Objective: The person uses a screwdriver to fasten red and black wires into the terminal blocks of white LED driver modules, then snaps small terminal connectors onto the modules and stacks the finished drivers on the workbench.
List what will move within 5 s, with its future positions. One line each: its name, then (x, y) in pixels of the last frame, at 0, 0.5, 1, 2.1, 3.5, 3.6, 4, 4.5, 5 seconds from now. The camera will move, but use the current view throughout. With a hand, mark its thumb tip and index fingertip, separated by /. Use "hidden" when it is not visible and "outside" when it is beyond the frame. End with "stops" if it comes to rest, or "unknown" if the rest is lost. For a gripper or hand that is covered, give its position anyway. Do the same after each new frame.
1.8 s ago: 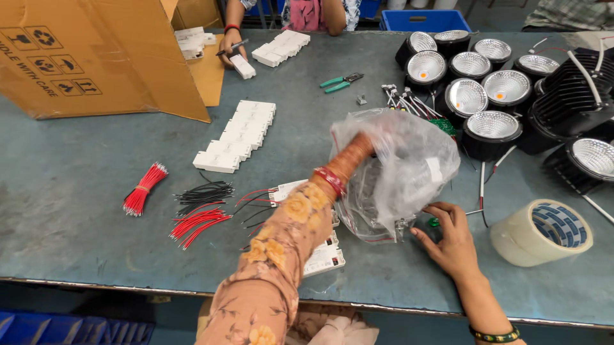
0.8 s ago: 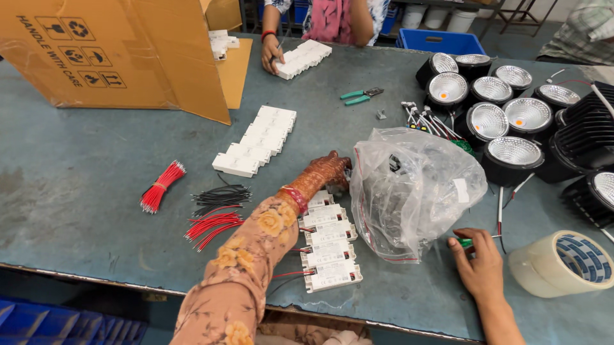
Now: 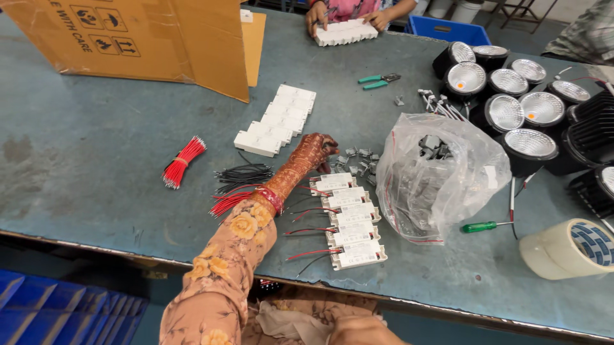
white LED driver with wires: (359, 255) (359, 255) (359, 255) (359, 255) (359, 255) (359, 255) (359, 255) (354, 259) (363, 268)
small grey terminal cap: hidden hidden hidden hidden (336, 263) (343, 273) (344, 271) (352, 247) (358, 264)
left hand: (338, 151)/(338, 147) (239, 181)/(243, 177) (220, 196)/(223, 191) (225, 195)/(229, 189) (325, 263)/(340, 252) (338, 262)/(347, 252) (341, 266)/(347, 249) (329, 256)/(326, 248) (333, 271)/(334, 264)
right hand: outside outside outside outside (364, 285)/(354, 266) (357, 286)/(349, 267) (344, 283)/(346, 261) (357, 258)/(355, 239) (363, 276)/(361, 256)

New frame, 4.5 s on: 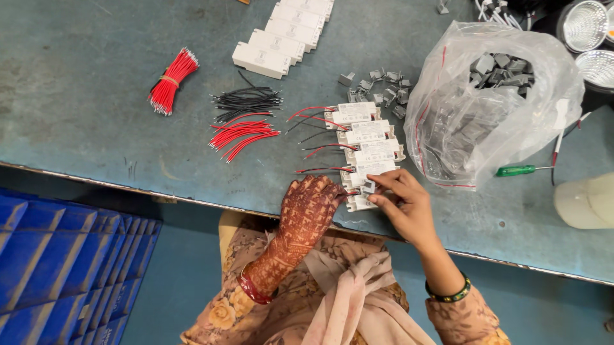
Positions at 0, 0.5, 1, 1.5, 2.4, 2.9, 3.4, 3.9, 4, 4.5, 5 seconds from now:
white LED driver with wires: (369, 199) (378, 209) (377, 208) (375, 210) (379, 206) (377, 218) (374, 212) (321, 190) (303, 181) (281, 176) (281, 176)
small grey terminal cap: (368, 187) (372, 205) (364, 204) (361, 206) (365, 206) (366, 217) (363, 210) (300, 183) (281, 174) (262, 172) (262, 172)
small grey terminal cap: hidden hidden hidden hidden hidden hidden hidden hidden hidden (397, 110) (410, 190)
left hand: (343, 196)/(340, 187) (346, 211)/(347, 203) (348, 212)/(345, 202) (349, 213)/(343, 204) (354, 231)/(350, 194) (354, 229)/(352, 203) (354, 223)/(353, 199) (304, 190)/(290, 175) (281, 177)/(270, 167) (339, 191)/(337, 172) (362, 208)/(356, 180)
right hand: (373, 199)/(372, 178) (378, 217)/(377, 197) (372, 213)/(361, 193) (369, 215)/(361, 198) (364, 220)/(370, 193) (359, 224)/(365, 202) (354, 216)/(364, 194) (397, 116)/(390, 99) (398, 107)/(383, 88) (400, 125)/(402, 113) (418, 173)/(428, 184)

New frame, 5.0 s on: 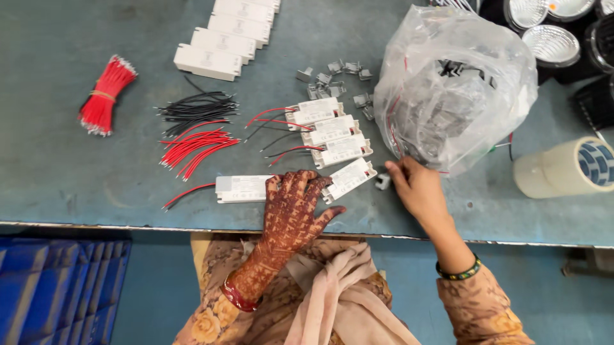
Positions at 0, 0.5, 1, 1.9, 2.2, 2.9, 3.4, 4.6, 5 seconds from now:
white LED driver with wires: (247, 189) (247, 189) (247, 189) (247, 189) (247, 189) (247, 189) (247, 189) (259, 185) (197, 95)
white LED driver with wires: (348, 179) (356, 191) (355, 190) (344, 195) (348, 193) (355, 199) (348, 204) (268, 206) (212, 118)
small grey terminal cap: (383, 181) (391, 186) (391, 188) (332, 194) (337, 191) (342, 200) (339, 206) hidden hidden
left hand: (337, 208)/(327, 181) (329, 212)/(326, 188) (329, 206)/(322, 193) (325, 207)/(320, 199) (325, 207)/(319, 194) (333, 215)/(327, 187) (335, 223)/(324, 190) (266, 224)/(252, 165) (222, 148)/(174, 84)
right hand: (388, 164)/(399, 173) (387, 197)/(391, 176) (391, 197)/(395, 176) (339, 203)/(322, 179) (340, 201)/(323, 173) (337, 221)/(345, 188) (332, 210)/(343, 197) (332, 197)/(333, 184) (350, 199)/(354, 190)

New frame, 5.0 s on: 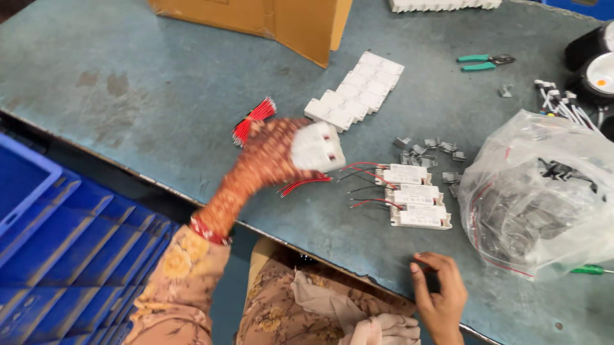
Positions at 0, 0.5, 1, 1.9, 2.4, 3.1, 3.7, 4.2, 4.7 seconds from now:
clear plastic bag of grey caps: (539, 192) (539, 192) (539, 192) (539, 192) (577, 208) (588, 211) stops
white LED driver with wires: (315, 137) (256, 84) (288, 76) (269, 89) stops
white LED driver with wires: (319, 156) (264, 96) (298, 84) (281, 99) stops
white LED driver with wires: (420, 217) (420, 217) (420, 217) (420, 217) (420, 217) (403, 223) (414, 243) stops
white LED driver with wires: (414, 196) (414, 196) (414, 196) (414, 196) (414, 196) (400, 202) (408, 220) stops
white LED driver with wires: (403, 174) (403, 174) (403, 174) (403, 174) (403, 174) (399, 184) (403, 198) stops
small grey terminal cap: hidden hidden hidden hidden (387, 145) (347, 226) (385, 258) (412, 263) (473, 261)
small grey terminal cap: hidden hidden hidden hidden (382, 140) (354, 213) (387, 241) (386, 245) hidden
left hand: (315, 181)/(299, 125) (266, 103)/(237, 90) (300, 104)/(281, 73) (418, 148)/(436, 153) (400, 160)/(406, 141) (348, 224)/(351, 205) (384, 253)/(381, 233) (381, 254)/(377, 233) (378, 252)/(377, 244)
right hand: (414, 265)/(421, 258) (406, 270)/(414, 263) (405, 268)/(414, 262) (425, 250)/(424, 236) (476, 168)/(505, 147) (393, 243)/(403, 178) (387, 268)/(401, 248) (422, 273)/(425, 259) (481, 262)/(486, 246)

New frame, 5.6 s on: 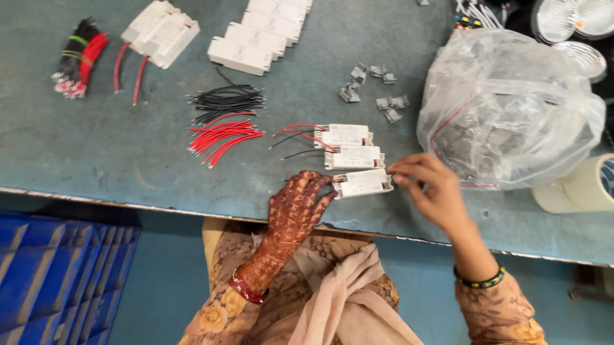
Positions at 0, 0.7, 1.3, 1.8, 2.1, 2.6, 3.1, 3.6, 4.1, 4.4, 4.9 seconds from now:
white LED driver with wires: (363, 183) (361, 183) (353, 185) (354, 184) (356, 185) (360, 190) (361, 196) (359, 194) (217, 70) (198, 37) (197, 37)
small grey terminal cap: (395, 176) (404, 178) (345, 183) (343, 181) (344, 182) (346, 189) (344, 197) (345, 195) hidden hidden hidden
left hand: (333, 194)/(329, 178) (330, 192)/(326, 185) (333, 193)/(327, 187) (334, 196)/(330, 182) (332, 196)/(328, 184) (337, 213)/(326, 182) (338, 215)/(329, 189) (339, 213)/(330, 192) (189, 83)/(186, 80) (166, 42)/(146, 38) (292, 174)/(299, 166)
right hand: (399, 179)/(392, 169) (406, 188)/(400, 167) (360, 191)/(346, 179) (342, 188)/(329, 165) (343, 192)/(331, 165) (349, 203)/(350, 176) (333, 207)/(340, 183) (332, 199)/(341, 182) (388, 195)/(396, 178) (380, 198)/(385, 185) (407, 150)/(404, 141)

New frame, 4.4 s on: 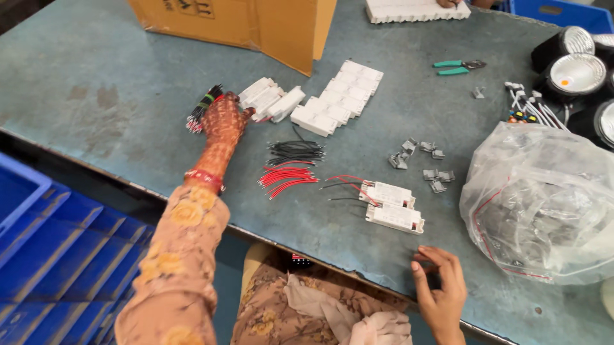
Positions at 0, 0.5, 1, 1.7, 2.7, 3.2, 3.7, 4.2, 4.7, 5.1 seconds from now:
white LED driver with wires: (395, 218) (395, 218) (395, 218) (395, 218) (393, 228) (393, 230) (390, 233) stops
small grey terminal cap: (437, 187) (437, 187) (433, 196) (448, 229) (442, 239) (438, 237) (378, 227) (381, 228) (379, 231) (376, 227)
left hand: (264, 105)/(251, 101) (334, 219)/(342, 215) (342, 210)/(343, 207) (388, 240)/(384, 171) (364, 220)/(370, 205) (363, 219)/(368, 207) (363, 229)/(367, 217) (362, 231)/(366, 222) (361, 234)/(365, 227) (362, 225)/(366, 220)
right hand: (415, 262)/(421, 250) (447, 221)/(445, 211) (438, 205)/(435, 192) (438, 234)/(457, 223) (439, 249)/(446, 231) (438, 245)/(437, 226) (380, 235)/(376, 216) (383, 236)/(380, 219) (380, 240)/(378, 224) (372, 240)/(372, 218)

